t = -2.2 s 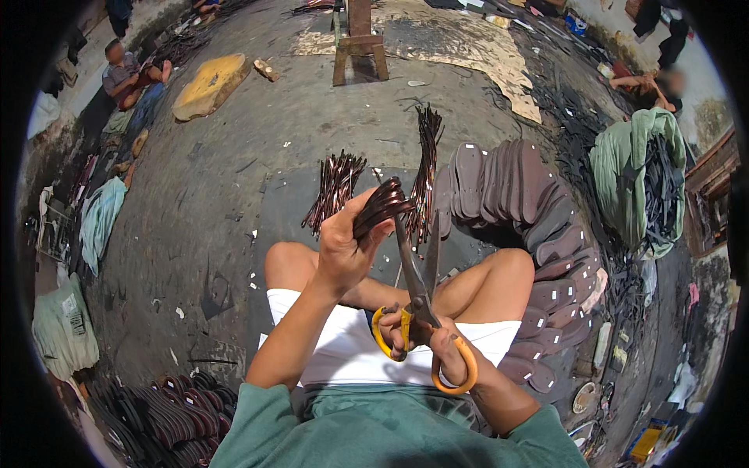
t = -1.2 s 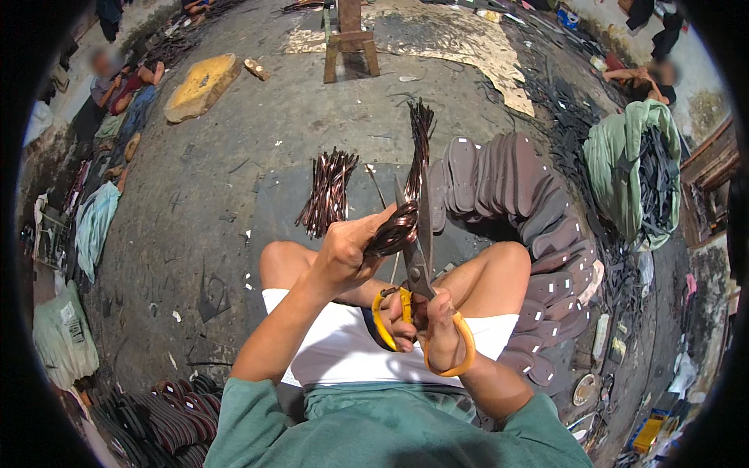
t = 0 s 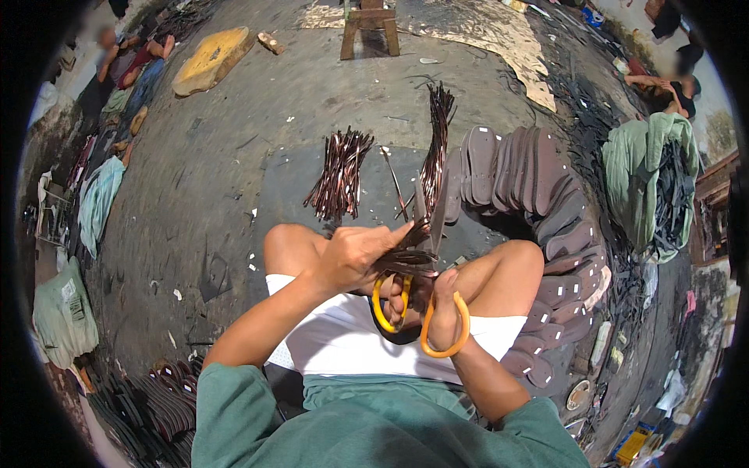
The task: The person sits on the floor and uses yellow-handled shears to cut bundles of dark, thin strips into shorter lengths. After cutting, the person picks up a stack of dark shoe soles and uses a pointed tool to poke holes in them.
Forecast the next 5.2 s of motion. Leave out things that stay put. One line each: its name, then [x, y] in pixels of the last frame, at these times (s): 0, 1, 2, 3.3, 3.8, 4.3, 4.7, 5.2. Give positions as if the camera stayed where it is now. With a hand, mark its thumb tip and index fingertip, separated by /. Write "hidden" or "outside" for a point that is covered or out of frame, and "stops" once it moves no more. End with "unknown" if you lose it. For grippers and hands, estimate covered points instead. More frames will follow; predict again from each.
yellow-handled shears: [423, 267] [396, 247] stops
bundle of dark thin strips: [404, 252] [351, 161] hidden hidden hidden hidden hidden hidden
bundle of dark thin strips: hidden hidden [445, 158] [426, 168] [417, 215] [376, 192] [394, 199] [420, 197]
single short dark strip: [394, 183] [390, 166] [380, 162] stops
left hand: [397, 264]/[415, 218] [361, 178]/[337, 158] [445, 163]/[437, 157] [328, 83]/[343, 90] [401, 147]/[432, 163] [385, 149]/[400, 151] [411, 188]/[428, 189] [431, 202]/[448, 197]
right hand: [447, 271]/[396, 295] [391, 195]/[400, 191] [451, 152]/[449, 159] [460, 231]/[443, 229] [416, 272]/[410, 258] [429, 239]/[435, 205] [479, 163]/[489, 134] [455, 180]/[459, 145]

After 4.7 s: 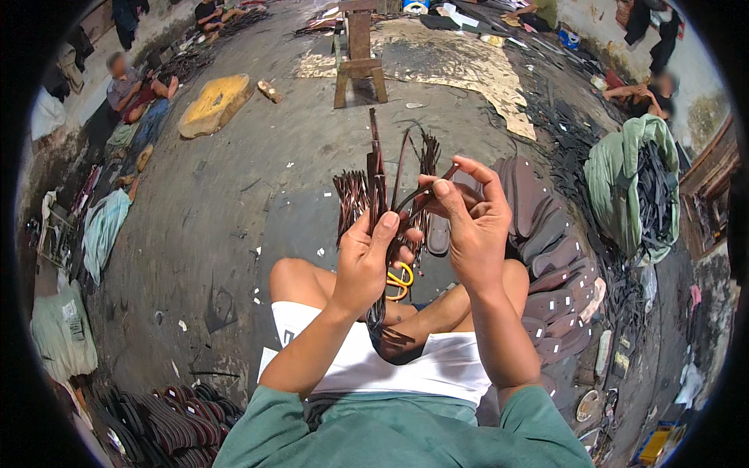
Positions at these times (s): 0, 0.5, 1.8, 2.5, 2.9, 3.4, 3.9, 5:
bundle of dark thin strips: [378, 222] [398, 220] [399, 194] [253, 204] [386, 203] [335, 168] [446, 215] [520, 207]
left hand: [391, 213]/[406, 214] [407, 222]/[423, 219] [396, 197]/[413, 203] [211, 140]/[231, 136] [376, 164]/[395, 170] [326, 139]/[354, 145] [257, 118]/[279, 118] [226, 139]/[252, 127]
right hand: [441, 187]/[450, 163] [424, 202]/[426, 175] [427, 151]/[414, 151] [609, 158]/[586, 155] [445, 119]/[431, 130] [508, 152]/[493, 153] [544, 139]/[519, 146] [577, 132]/[555, 143]

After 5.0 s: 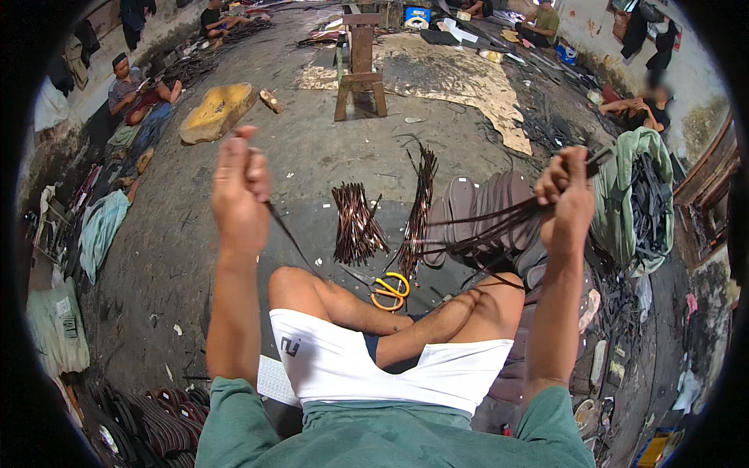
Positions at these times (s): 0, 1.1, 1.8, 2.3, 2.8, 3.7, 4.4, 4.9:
bundle of dark thin strips: [515, 216] [430, 214] [416, 226] [318, 209] [416, 295] [397, 309] [394, 303] [342, 260]
left hand: [237, 143]/[262, 134] [439, 195]/[464, 195] [427, 157]/[437, 183] [232, 83]/[247, 90] [432, 300]/[438, 287] [412, 299]/[416, 305] [405, 278]/[411, 287] [312, 202]/[330, 215]
right hand: [570, 146]/[550, 157] [466, 151]/[466, 92] [430, 187]/[447, 120] [395, 317]/[395, 307] [448, 302]/[452, 289] [417, 275]/[408, 241] [405, 273]/[416, 220] [384, 316]/[389, 283]

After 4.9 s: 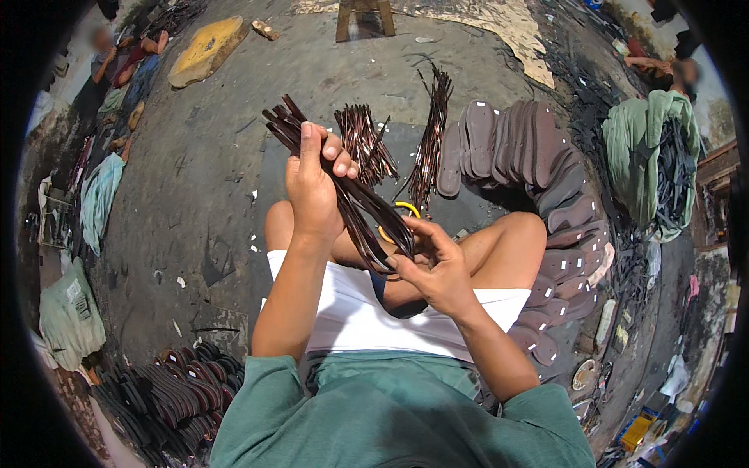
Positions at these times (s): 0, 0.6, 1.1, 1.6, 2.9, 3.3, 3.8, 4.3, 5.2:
yellow-handled shears: [400, 218] [400, 218] [400, 218] [400, 218] [405, 228] [409, 263] [424, 261] [441, 248] [441, 258]
bundle of dark thin strips: [345, 193] [316, 232] [316, 215] [318, 190] [317, 168] [337, 165] [326, 173] [353, 180] [367, 177]
left hand: [306, 125]/[330, 139] [272, 186]/[304, 192] [236, 182]/[236, 173] [321, 178]/[339, 169] [297, 160]/[344, 161] [332, 167]/[350, 160] [338, 183]/[350, 170] [373, 196]/[375, 194] [374, 192]/[383, 183]
right hand: [395, 259]/[402, 219] [351, 285]/[349, 268] [378, 251]/[384, 235] [404, 192]/[404, 171] [406, 224]/[422, 219] [443, 282]/[385, 274] [464, 265]/[380, 276] [484, 256]/[408, 284] [483, 269]/[398, 281]

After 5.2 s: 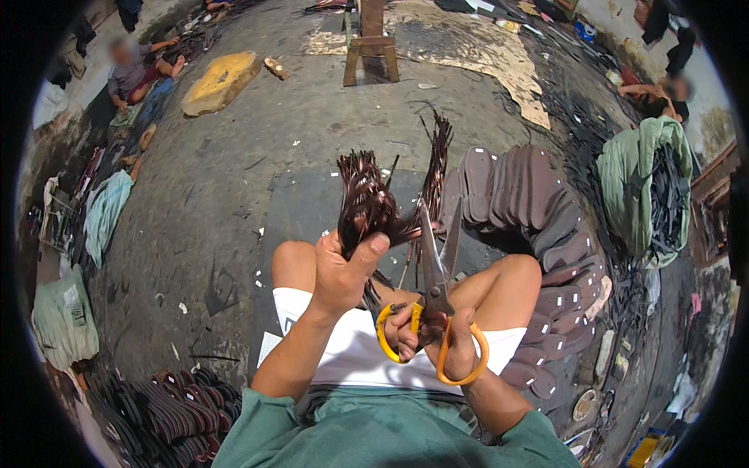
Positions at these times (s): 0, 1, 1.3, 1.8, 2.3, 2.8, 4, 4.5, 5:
yellow-handled shears: [435, 297] [432, 304] [442, 303] [451, 298] [438, 290] [442, 313] [447, 296] [425, 283] [397, 265]
bundle of dark thin strips: [369, 225] [378, 227] [388, 230] [403, 249] [392, 238] [389, 226] [418, 262] [399, 273] [326, 190]
left hand: [376, 239]/[383, 230] [364, 253]/[380, 227] [385, 249]/[394, 222] [408, 271]/[403, 238] [388, 259]/[389, 235] [387, 246]/[384, 213] [412, 283]/[419, 247] [388, 288]/[403, 251] [335, 155]/[335, 168]
right hand: [474, 306]/[396, 320] [468, 316]/[398, 331] [469, 315]/[408, 323] [484, 301]/[405, 319] [460, 302]/[416, 327] [475, 334]/[415, 339] [488, 301]/[418, 334] [454, 280]/[407, 314] [394, 268]/[406, 265]

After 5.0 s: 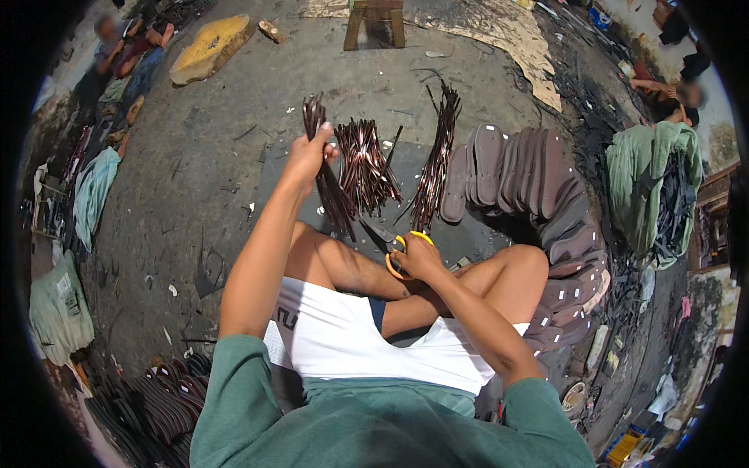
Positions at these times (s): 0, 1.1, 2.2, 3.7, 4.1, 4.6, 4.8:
bundle of dark thin strips: [324, 167] [343, 174] hidden hidden hidden hidden hidden
bundle of dark thin strips: hidden [442, 161] [586, 83] [275, 111] [406, 153] [250, 161] [378, 142]
left hand: [335, 128]/[334, 142] [417, 159]/[406, 160] [437, 168]/[414, 159] [261, 82]/[281, 80] [420, 130]/[431, 130] [202, 75]/[226, 66] [372, 95]/[389, 96]
right hand: [394, 250]/[407, 246] [446, 156]/[443, 162] [591, 77]/[572, 78] [663, 204]/[654, 194] [487, 141]/[475, 135] [668, 182]/[654, 174] [541, 137]/[523, 127]

